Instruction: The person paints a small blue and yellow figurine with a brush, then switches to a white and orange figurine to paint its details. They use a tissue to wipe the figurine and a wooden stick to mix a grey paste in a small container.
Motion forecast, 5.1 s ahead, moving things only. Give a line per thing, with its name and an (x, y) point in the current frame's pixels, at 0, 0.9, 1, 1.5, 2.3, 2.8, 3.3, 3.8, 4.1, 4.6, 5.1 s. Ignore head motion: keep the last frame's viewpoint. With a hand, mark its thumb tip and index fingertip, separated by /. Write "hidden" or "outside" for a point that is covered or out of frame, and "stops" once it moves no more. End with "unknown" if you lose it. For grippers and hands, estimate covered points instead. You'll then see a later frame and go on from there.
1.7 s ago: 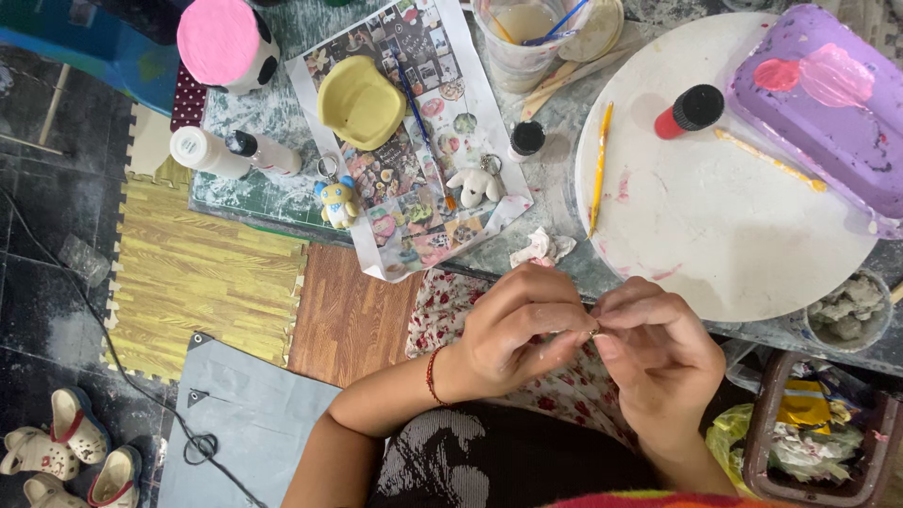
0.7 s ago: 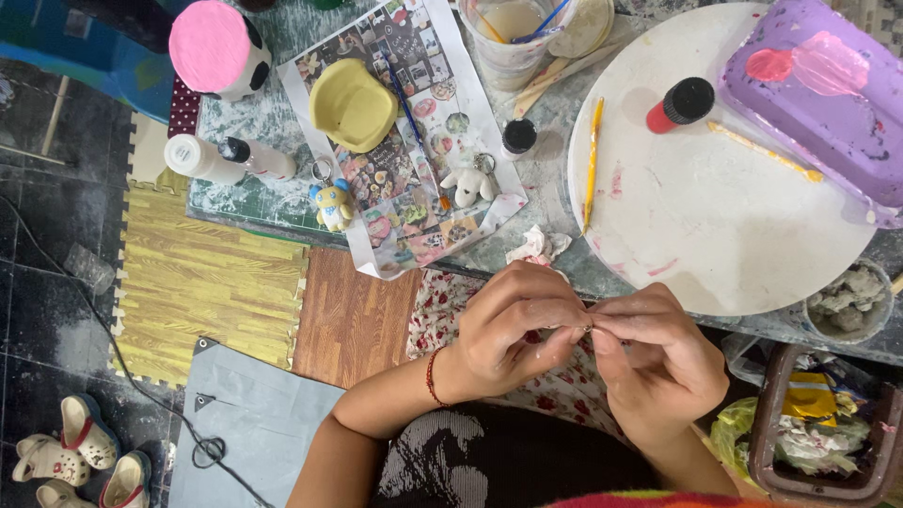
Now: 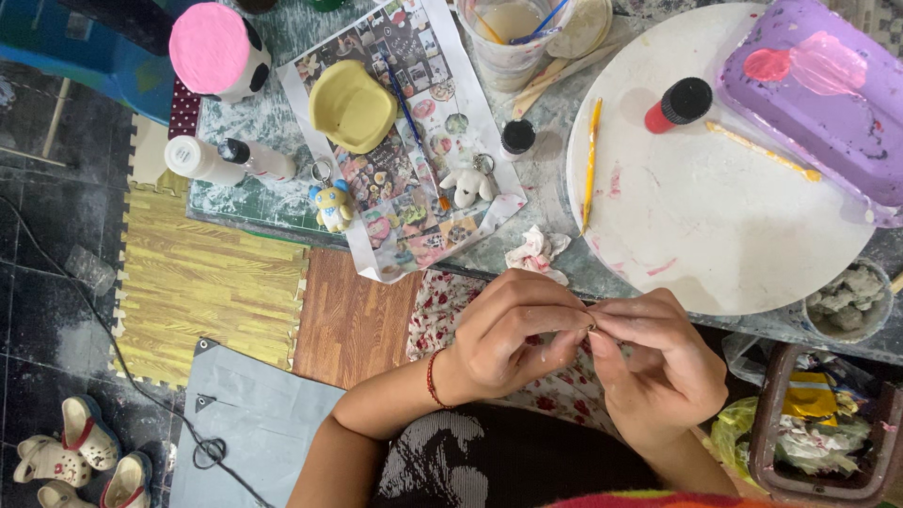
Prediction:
white and orange figurine keychain: (545, 339) hidden hidden hidden hidden (549, 325) (554, 321) (551, 324) (550, 322) (551, 331) (549, 330)
left hand: (588, 327)/(576, 313) (587, 330)/(580, 318) (589, 332)/(578, 317) (591, 334)/(585, 320) (589, 326)/(586, 316) (581, 340)/(583, 316) stops
right hand: (590, 328)/(610, 316) (600, 324)/(615, 314) (603, 322)/(617, 314) (604, 331)/(617, 322) (607, 323)/(620, 321) (596, 328)/(617, 319) (597, 329)/(622, 328) (594, 344)/(609, 331) stops

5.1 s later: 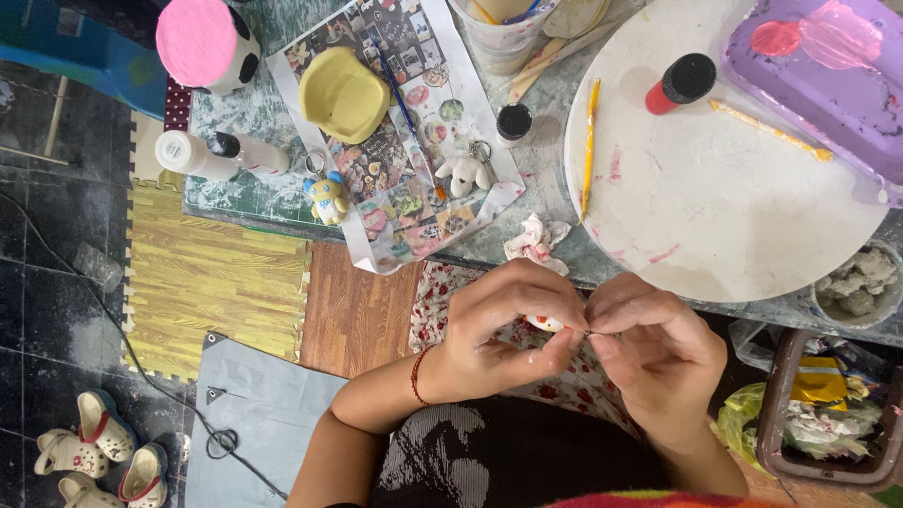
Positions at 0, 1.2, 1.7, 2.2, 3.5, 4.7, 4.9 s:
white and orange figurine keychain: (546, 322) (560, 320) (561, 337) (569, 330) (546, 330) (550, 319) (554, 321)
left hand: (575, 333)/(574, 315) (583, 344)/(575, 300) (580, 348)/(550, 328) (586, 350)/(589, 319) (575, 342)/(573, 328) (577, 336)/(578, 319) (585, 336)/(580, 316)

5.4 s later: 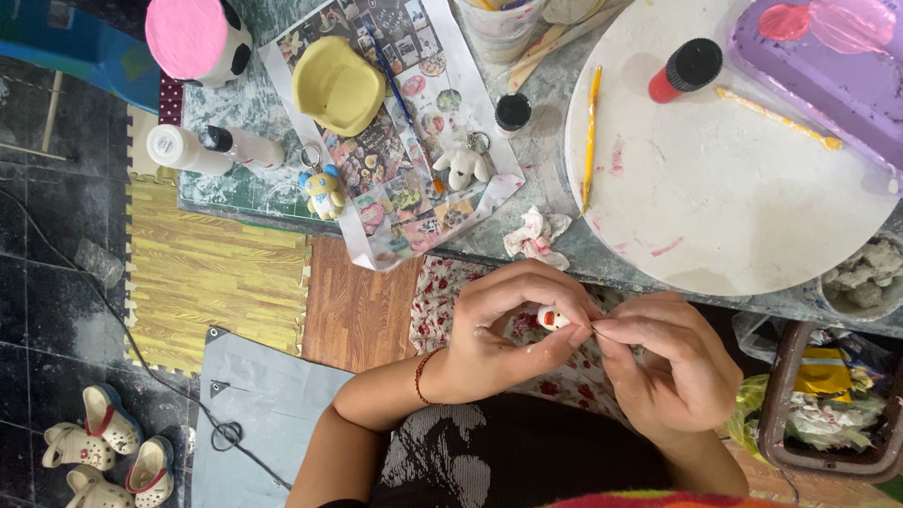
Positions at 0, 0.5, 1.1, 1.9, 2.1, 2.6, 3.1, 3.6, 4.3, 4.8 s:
white and orange figurine keychain: (553, 317) (558, 317) (564, 320) (570, 322) (569, 322) (573, 322) (573, 321) (570, 318) (566, 313) (568, 309)
left hand: (578, 338)/(577, 316) (584, 339)/(585, 322) (587, 335)/(591, 325) (592, 342)/(593, 336) (591, 339)/(595, 334) (594, 340)/(598, 335) (595, 338)/(601, 331) (590, 335)/(596, 325) (593, 331)/(595, 317) (592, 327)/(596, 313)
right hand: (596, 321)/(619, 316) (594, 326)/(620, 320) (587, 338)/(615, 337) (596, 341)/(631, 332) (594, 337)/(629, 330) (610, 341)/(631, 329) (613, 337)/(631, 326) (651, 362)/(651, 352) (605, 323)/(631, 314) (606, 326)/(628, 312)

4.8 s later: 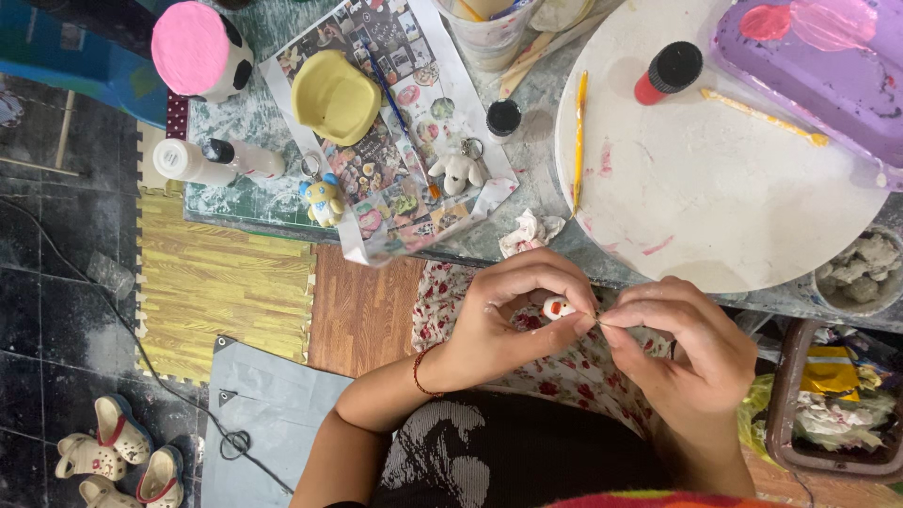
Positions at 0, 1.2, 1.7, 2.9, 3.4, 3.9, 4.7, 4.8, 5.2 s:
white and orange figurine keychain: (559, 308) (561, 306) (575, 314) (573, 322) (571, 323) (583, 323) (573, 322) (568, 322) (564, 317)
left hand: (583, 324)/(586, 310) (580, 321)/(588, 311) (583, 333)/(595, 297) (591, 343)/(565, 298) (589, 346)/(568, 302) (588, 342)/(572, 311) (589, 346)/(562, 306) (587, 349)/(556, 304) (580, 345)/(554, 295)

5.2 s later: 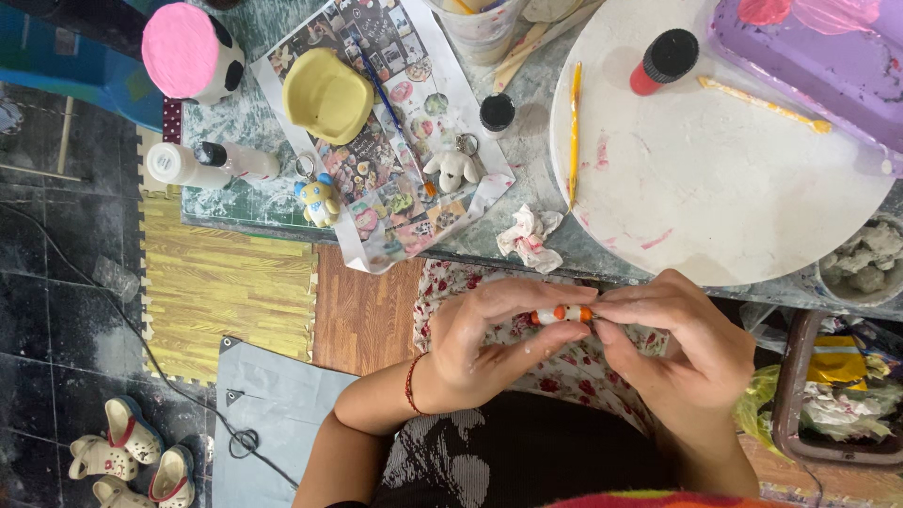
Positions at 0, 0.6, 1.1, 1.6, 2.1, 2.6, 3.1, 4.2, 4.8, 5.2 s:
left hand: (578, 342)/(549, 292) (582, 346)/(552, 301) (580, 346)/(550, 303) (577, 344)/(551, 301) (577, 337)/(547, 293) (574, 335)/(548, 287) (574, 331)/(545, 284) (573, 327)/(544, 280) (567, 324)/(540, 273) (566, 327)/(535, 261)

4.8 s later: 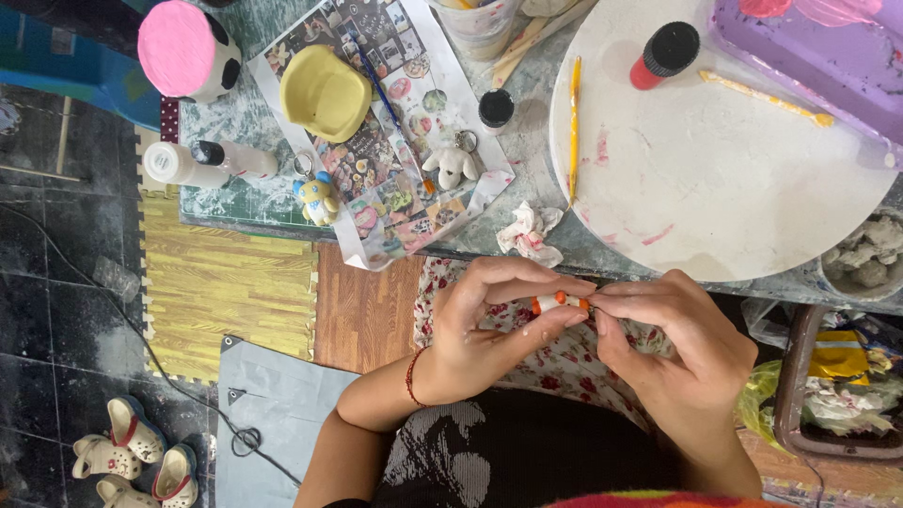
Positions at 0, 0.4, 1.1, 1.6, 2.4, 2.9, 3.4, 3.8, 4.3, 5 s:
white and orange figurine keychain: (560, 302) (557, 304) (558, 303) (568, 307) (568, 269) (561, 257) (501, 216) (343, 226) (124, 280) (169, 274)
left hand: (568, 322)/(541, 271) (568, 324)/(535, 259) (569, 323)/(534, 262) (571, 335)/(552, 273) (571, 292)/(554, 242) (557, 278)/(547, 210) (528, 242)/(483, 161) (390, 228)/(358, 190) (175, 283)/(137, 266) (93, 283)/(96, 256)
right hand: (596, 312)/(612, 293) (586, 317)/(605, 298) (594, 317)/(605, 298) (606, 313)/(613, 300) (615, 267)/(623, 252) (605, 251)/(617, 227) (509, 195)/(502, 166) (285, 209)/(289, 179) (111, 273)/(113, 252) (104, 243)/(85, 220)

